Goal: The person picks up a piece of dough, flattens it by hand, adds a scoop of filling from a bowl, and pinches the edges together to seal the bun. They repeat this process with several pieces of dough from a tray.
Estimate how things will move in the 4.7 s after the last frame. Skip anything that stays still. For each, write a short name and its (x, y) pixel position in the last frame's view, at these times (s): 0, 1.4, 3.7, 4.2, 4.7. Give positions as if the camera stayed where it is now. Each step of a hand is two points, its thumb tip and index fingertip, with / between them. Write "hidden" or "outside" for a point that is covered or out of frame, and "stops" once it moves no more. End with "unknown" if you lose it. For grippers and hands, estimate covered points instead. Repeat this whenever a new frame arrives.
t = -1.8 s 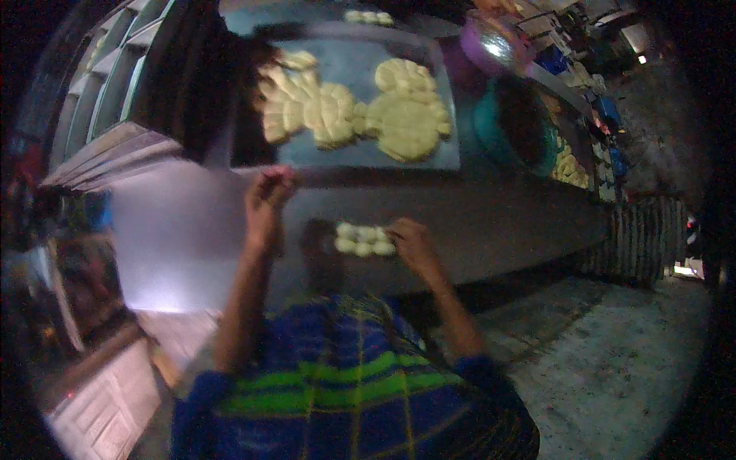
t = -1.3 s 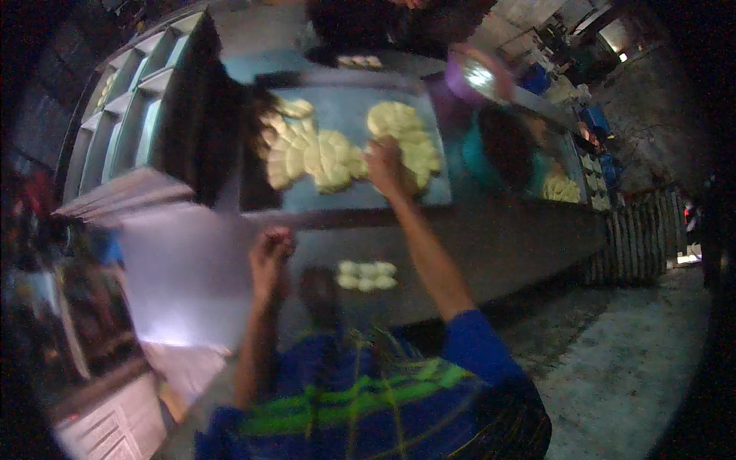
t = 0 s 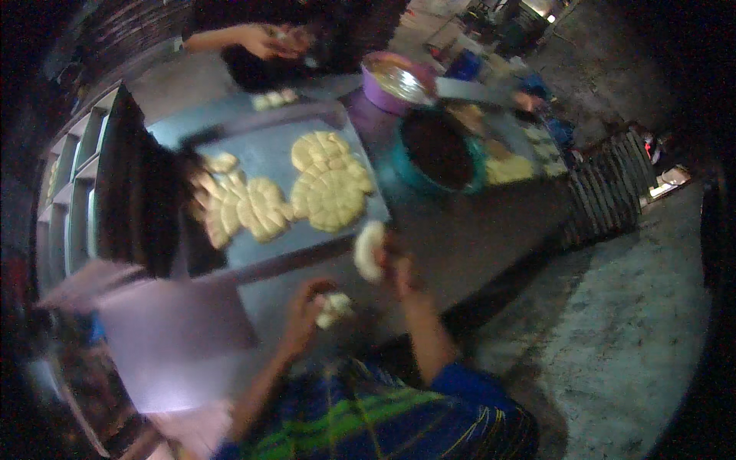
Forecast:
pale yellow dough piece: (369, 251) (308, 278) (287, 302) (305, 311) (314, 305)
left hand: (324, 298)/(328, 288) (301, 297)/(313, 283) (286, 302)/(289, 292) (301, 310)/(305, 307) (315, 309)/(296, 273)
right hand: (378, 253)/(370, 236) (326, 283)/(317, 243) (306, 312)/(293, 303) (311, 305)/(309, 301) (324, 300)/(320, 280)

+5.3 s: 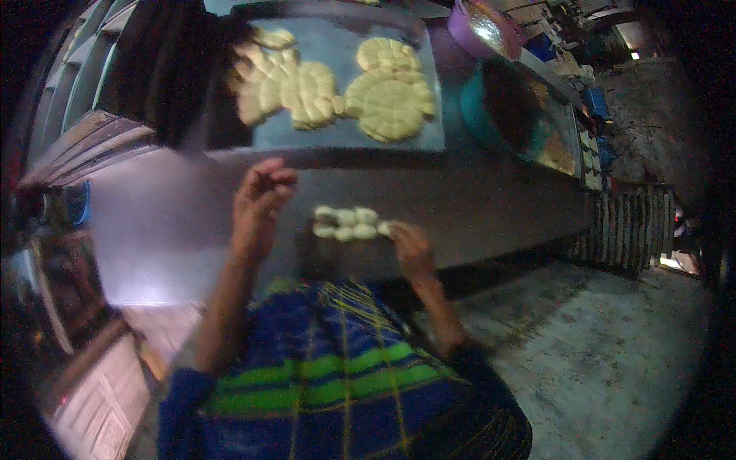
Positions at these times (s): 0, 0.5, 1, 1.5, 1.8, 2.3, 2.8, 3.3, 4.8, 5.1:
pale yellow dough piece: (339, 105) (339, 105) (338, 104) (365, 130) (439, 125) (511, 127) (499, 133) (400, 157) (308, 181) (312, 182)
left hand: (284, 191)/(278, 163) (250, 202)/(247, 186) (245, 204)/(242, 192) (298, 165)/(295, 149) (393, 203)/(398, 186) (343, 194)/(346, 194) (287, 197)/(289, 197) (347, 185)/(367, 185) (305, 185)/(312, 174) (311, 193)/(314, 177)
right hand: (395, 239)/(392, 228) (363, 180)/(357, 167) (337, 109)/(341, 103) (373, 131)/(364, 116) (337, 205)/(328, 191) (503, 130)/(502, 118) (495, 130)/(487, 123) (409, 160)/(407, 126) (318, 206)/(317, 178) (327, 187)/(330, 170)

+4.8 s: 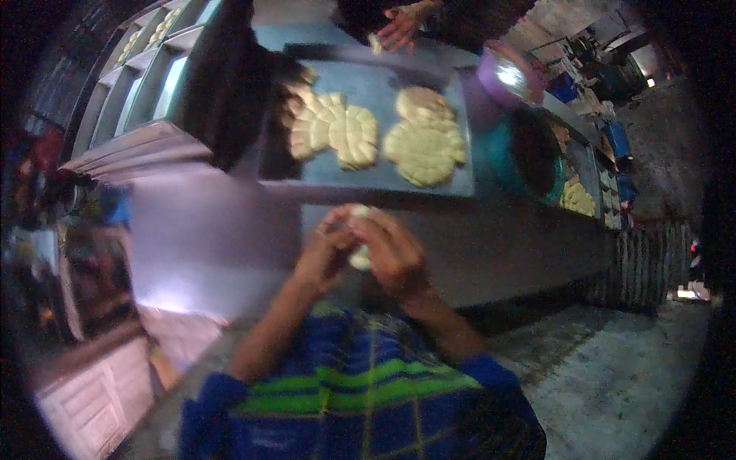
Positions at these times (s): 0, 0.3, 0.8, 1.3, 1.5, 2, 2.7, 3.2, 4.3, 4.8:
cluster of sealed dough buns: (361, 260) (361, 260) (361, 260) (361, 260) (361, 260) (393, 261) (381, 261) (407, 268) (120, 115) (95, 115)
pale yellow dough piece: (360, 216) (363, 217) (370, 236) (402, 248) (411, 253) (416, 258) hidden hidden hidden hidden
left hand: (352, 219)/(358, 210) (357, 227)/(359, 213) (364, 236)/(369, 229) (411, 249)/(408, 223) (413, 253)/(410, 222) (364, 258)/(362, 244) (362, 271)/(374, 247) (393, 270)/(397, 256) (123, 130)/(116, 125) (164, 220)/(160, 212)
right hand: (363, 239)/(365, 214) (372, 223)/(375, 209) (373, 240)/(379, 222) (416, 246)/(414, 243) (420, 250)/(418, 243) (417, 266)/(416, 257) (383, 276)/(387, 248) (406, 275)/(404, 255) (126, 113)/(110, 116) (305, 150)/(298, 147)

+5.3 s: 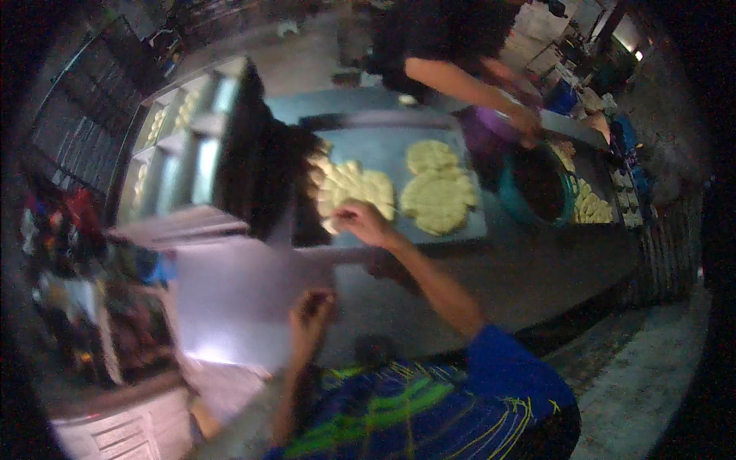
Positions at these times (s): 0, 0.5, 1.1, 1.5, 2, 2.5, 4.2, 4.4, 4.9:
pale yellow dough piece: (333, 222) (440, 208) (543, 198) (526, 210) (483, 247) (442, 275) (415, 289) (417, 293) (420, 301)
left hand: (328, 299)/(327, 294) (468, 301)/(468, 289) (413, 291)/(412, 290) (389, 310)/(386, 305) (461, 273)/(468, 270) (418, 277)/(427, 274) (413, 287)/(415, 280) (418, 289)/(419, 285) (423, 303)/(422, 300)
right hand: (335, 226)/(334, 218) (471, 296)/(438, 290) (545, 205)/(540, 195) (530, 212)/(519, 208) (497, 258)/(492, 223) (456, 288)/(464, 259) (427, 303)/(429, 289) (428, 308)/(428, 295) (432, 302)/(432, 299)

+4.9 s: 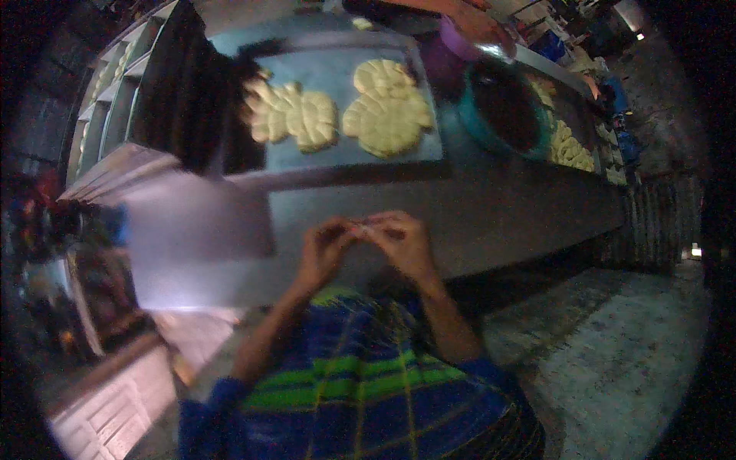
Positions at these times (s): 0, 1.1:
left hand: (358, 233)/(358, 230) (245, 116)/(240, 108)
right hand: (369, 232)/(370, 229) (386, 232)/(386, 220)

